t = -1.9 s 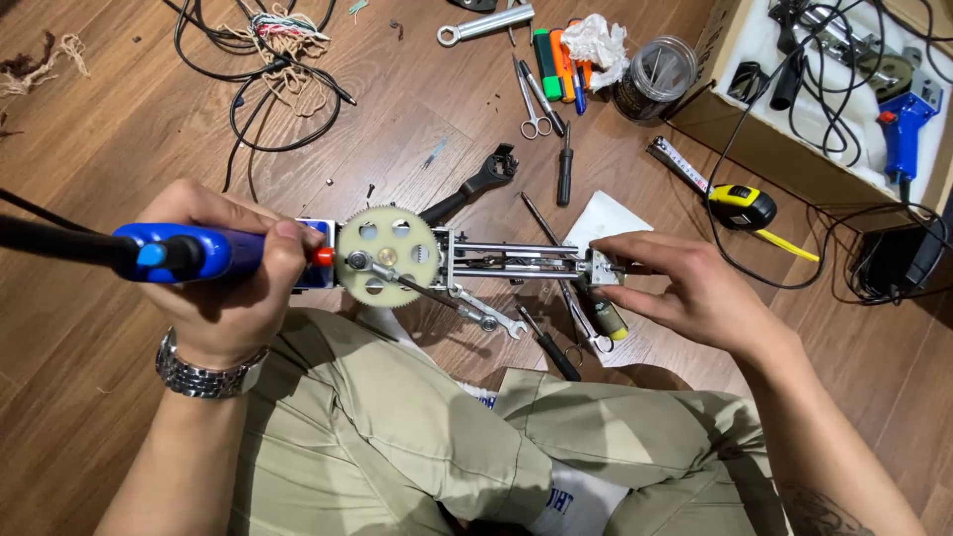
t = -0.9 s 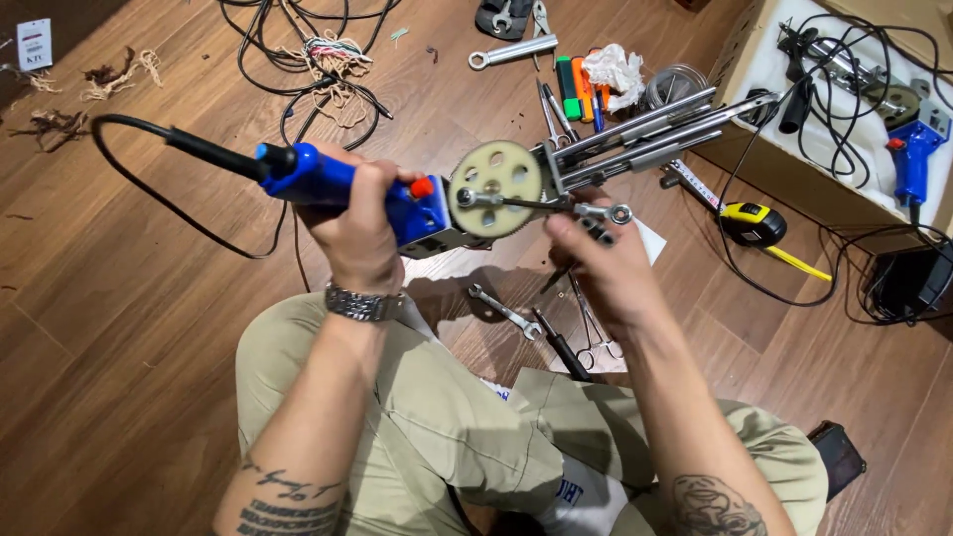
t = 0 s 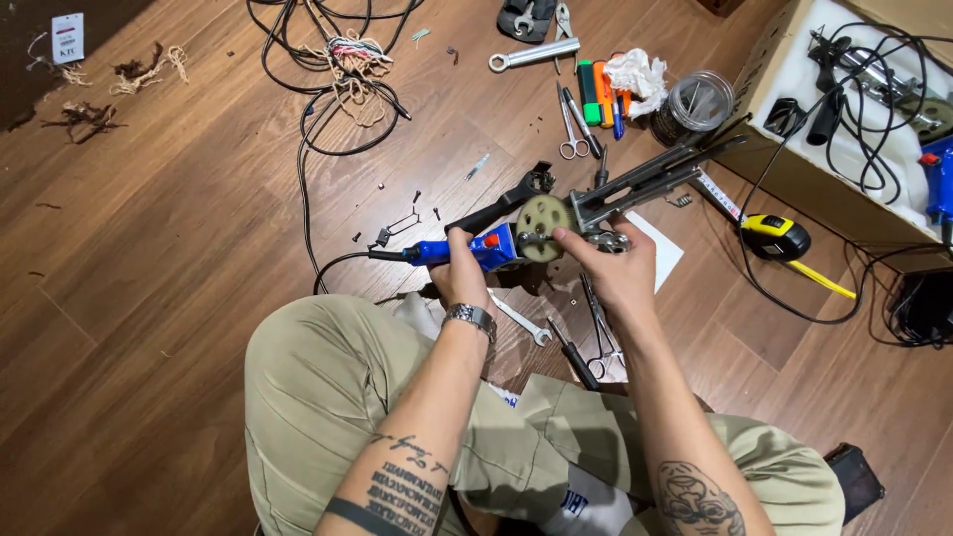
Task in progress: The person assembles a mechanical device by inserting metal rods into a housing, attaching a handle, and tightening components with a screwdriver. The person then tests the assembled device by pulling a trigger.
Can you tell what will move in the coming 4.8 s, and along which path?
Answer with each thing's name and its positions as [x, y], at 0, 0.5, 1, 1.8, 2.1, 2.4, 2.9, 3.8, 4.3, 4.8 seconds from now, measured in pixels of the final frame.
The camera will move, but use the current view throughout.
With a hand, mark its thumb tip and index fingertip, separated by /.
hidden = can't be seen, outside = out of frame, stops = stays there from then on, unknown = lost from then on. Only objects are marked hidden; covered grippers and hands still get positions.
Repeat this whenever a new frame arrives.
blue-handled tufting gun with gear and rods: [542, 229] [536, 221] [529, 220] [537, 198] [535, 193] [536, 188] [532, 192] stops
metal head block with needle: hidden hidden hidden [644, 250] [648, 243] [659, 209] [586, 149] [570, 150] stops
left hand: [473, 235]/[459, 247] [469, 236]/[458, 253] [473, 241]/[467, 261] [574, 192]/[563, 151] [572, 188]/[564, 153] [567, 185]/[558, 157] [552, 193]/[556, 149] [539, 205]/[552, 148] [530, 212]/[551, 152] [538, 208]/[554, 154]
right hand: [557, 228]/[588, 230] [529, 230]/[571, 216] [510, 233]/[554, 213] [636, 268]/[617, 222] [639, 269]/[630, 220] [651, 248]/[645, 189] [591, 178]/[582, 139] [595, 169]/[587, 155] [585, 140]/[593, 153] [585, 158]/[591, 148]

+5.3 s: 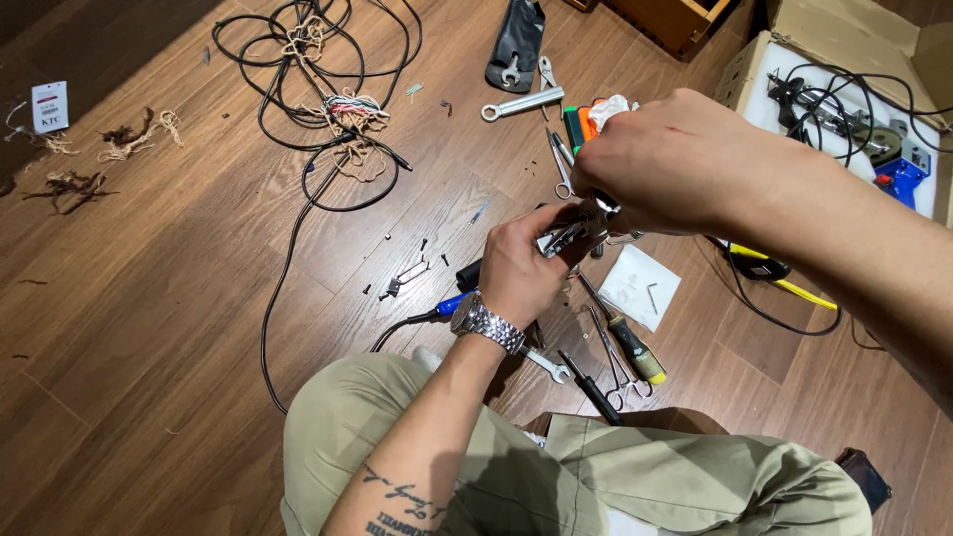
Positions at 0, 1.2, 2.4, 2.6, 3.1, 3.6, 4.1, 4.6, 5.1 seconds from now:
metal head block with needle: [602, 207] [598, 211] [583, 227] stops
left hand: [553, 255]/[576, 204] [562, 256]/[575, 205] [577, 257]/[560, 215] [580, 255]/[560, 212] [564, 262]/[558, 219] [561, 261]/[555, 221] [584, 245]/[567, 209] [577, 245]/[567, 212] [578, 252]/[565, 211]
right hand: [618, 217]/[619, 207] [610, 214]/[618, 206] [666, 241]/[638, 173] [613, 258]/[591, 201] [591, 250]/[579, 202] [597, 248]/[576, 202] [601, 243]/[575, 200] [587, 241]/[571, 203] [604, 246]/[581, 198]

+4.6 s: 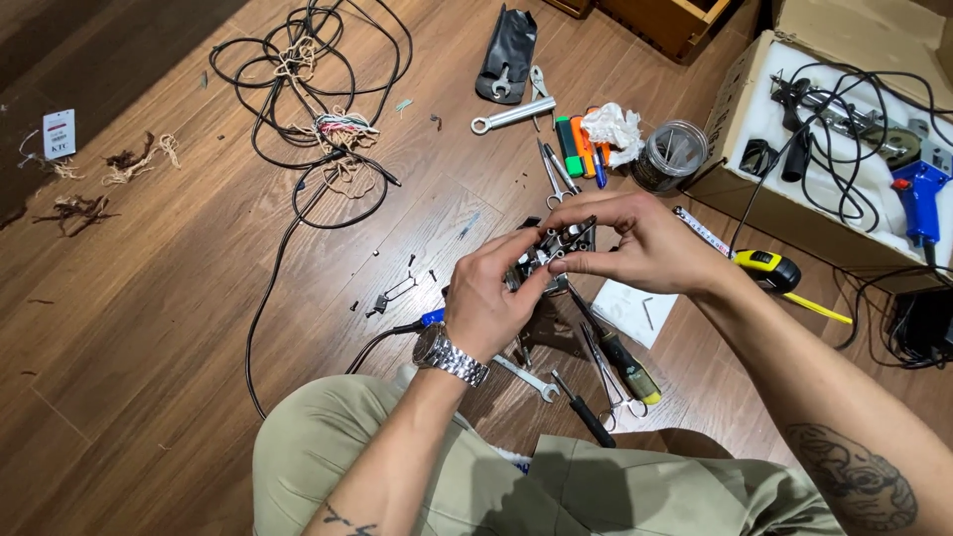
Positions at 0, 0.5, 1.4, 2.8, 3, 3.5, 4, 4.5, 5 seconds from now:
blue-handled tufting gun with gear and rods: [527, 270] [527, 268] [523, 271] [526, 272] [527, 272] [525, 272] [525, 270] [526, 269] [544, 286]
left hand: [549, 270]/[539, 235] [550, 277]/[537, 235] [543, 291]/[538, 247] [541, 283]/[534, 242] [538, 285]/[532, 245] [540, 284]/[533, 243] [538, 283]/[530, 242] [553, 283]/[536, 229] [554, 274]/[538, 238]
right hand: [551, 269]/[534, 230] [571, 274]/[548, 223] [570, 272]/[549, 228] [568, 271]/[548, 233] [567, 269]/[549, 234] [570, 269]/[548, 231] [570, 273]/[551, 238] [583, 283]/[575, 236] [569, 275]/[562, 243]

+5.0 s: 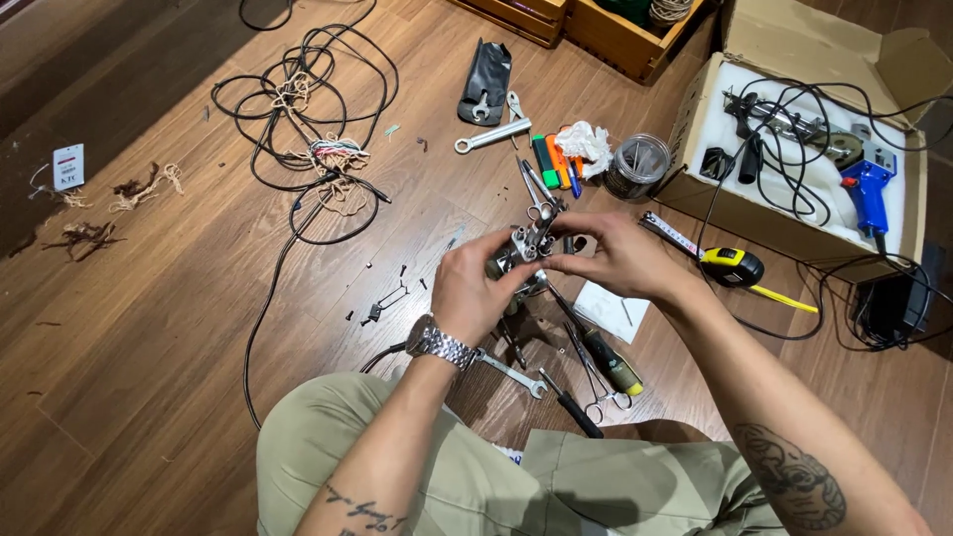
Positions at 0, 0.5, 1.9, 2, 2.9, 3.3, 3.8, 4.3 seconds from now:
blue-handled tufting gun with gear and rods: [521, 277] [525, 278] [510, 268] [515, 259] [525, 261] [516, 261] [509, 275] [509, 275]
metal head block with needle: [517, 249] [516, 250] [437, 246] [431, 245] [431, 245] [431, 245] [423, 253] [418, 256]
left hand: [531, 267]/[515, 236] [534, 270]/[519, 233] [484, 271]/[467, 225] [528, 279]/[509, 244] [526, 254]/[521, 239] [536, 262]/[517, 241] [430, 278]/[409, 256] [411, 267]/[407, 253]
right hand: [542, 264]/[535, 237] [539, 267]/[533, 238] [526, 263]/[512, 219] [522, 263]/[512, 222] [514, 255]/[511, 230] [522, 265]/[513, 224] [583, 202]/[548, 188] [563, 244]/[547, 199]

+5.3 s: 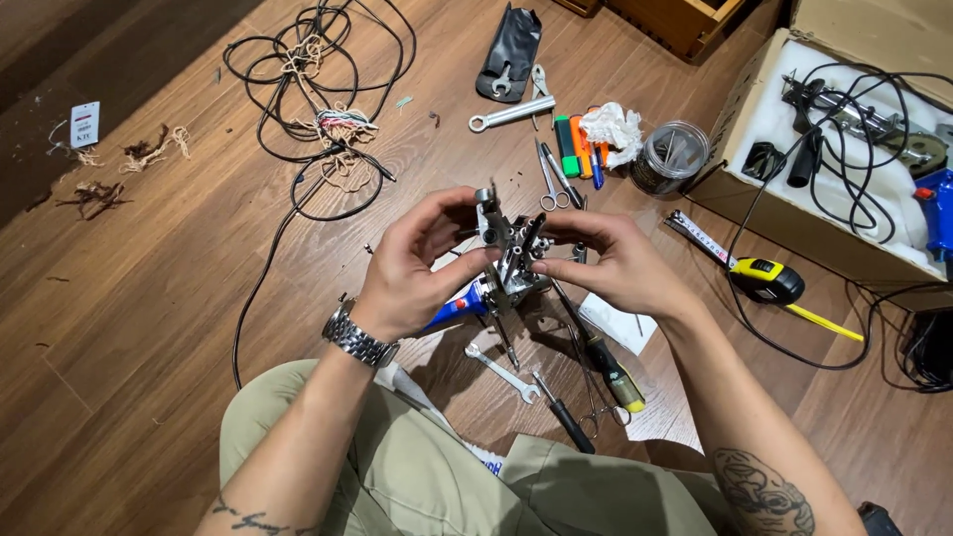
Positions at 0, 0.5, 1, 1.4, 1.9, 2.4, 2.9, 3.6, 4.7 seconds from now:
blue-handled tufting gun with gear and rods: [509, 283] [517, 283] [518, 284] [514, 283] [478, 281] [488, 278] [490, 280] [482, 280] [477, 269]
metal head block with needle: [490, 220] [512, 226] [523, 223] [519, 225] [411, 194] [473, 239] [479, 240] [466, 237] [492, 215]
left hand: [492, 257]/[482, 194] [514, 258]/[504, 200] [525, 257]/[513, 200] [520, 257]/[508, 203] [441, 225]/[447, 184] [500, 247]/[513, 218] [491, 248]/[507, 218] [499, 241]/[497, 205] [484, 195]/[525, 165]
right hand: [545, 270]/[534, 217] [539, 270]/[528, 219] [539, 269]/[529, 220] [527, 277]/[549, 194] [506, 268]/[516, 253] [501, 263]/[508, 243] [504, 263]/[503, 249] [499, 269]/[514, 247] [506, 247]/[528, 229]

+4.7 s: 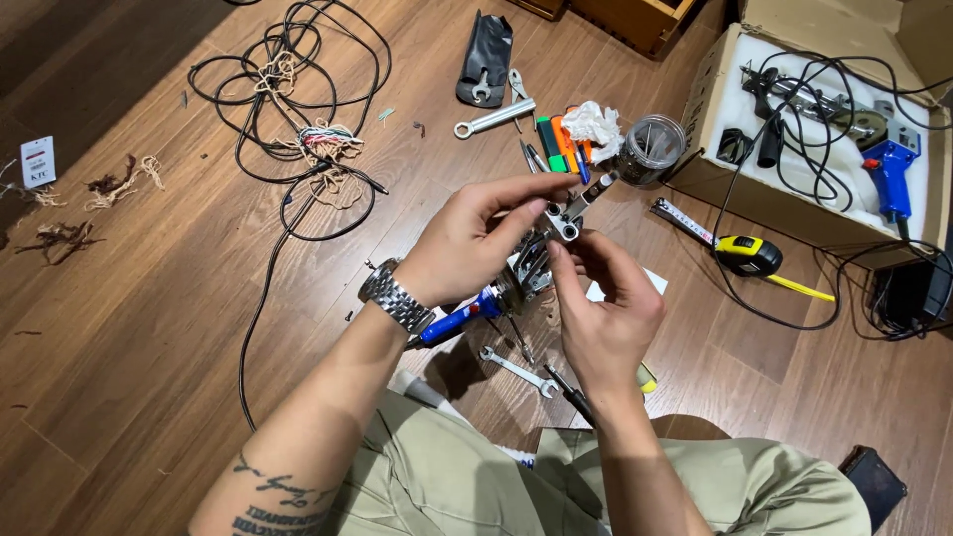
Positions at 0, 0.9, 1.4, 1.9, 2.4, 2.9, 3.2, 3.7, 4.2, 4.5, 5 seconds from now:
metal head block with needle: [564, 219] [563, 223] [561, 220] [560, 222] [560, 217] [558, 221] [527, 176] [474, 214] [499, 231] [495, 224] [497, 213]
left hand: [538, 200]/[575, 169] [551, 220]/[560, 197] [572, 245]/[566, 200] [576, 251]/[564, 203] [569, 240]/[557, 199] [568, 249]/[556, 207] [544, 208]/[532, 171] [504, 233]/[504, 227] [520, 250]/[518, 245] [515, 249]/[513, 241] [528, 229]/[508, 191]
right hand: [554, 248]/[575, 229] [546, 254]/[563, 236] [547, 269]/[566, 249] [541, 269]/[544, 266] [541, 266]/[544, 260] [544, 272]/[548, 265] [536, 269]/[550, 257] [508, 303]/[564, 289] [506, 276]/[530, 257] [521, 275]/[535, 241] [537, 243]/[564, 218]

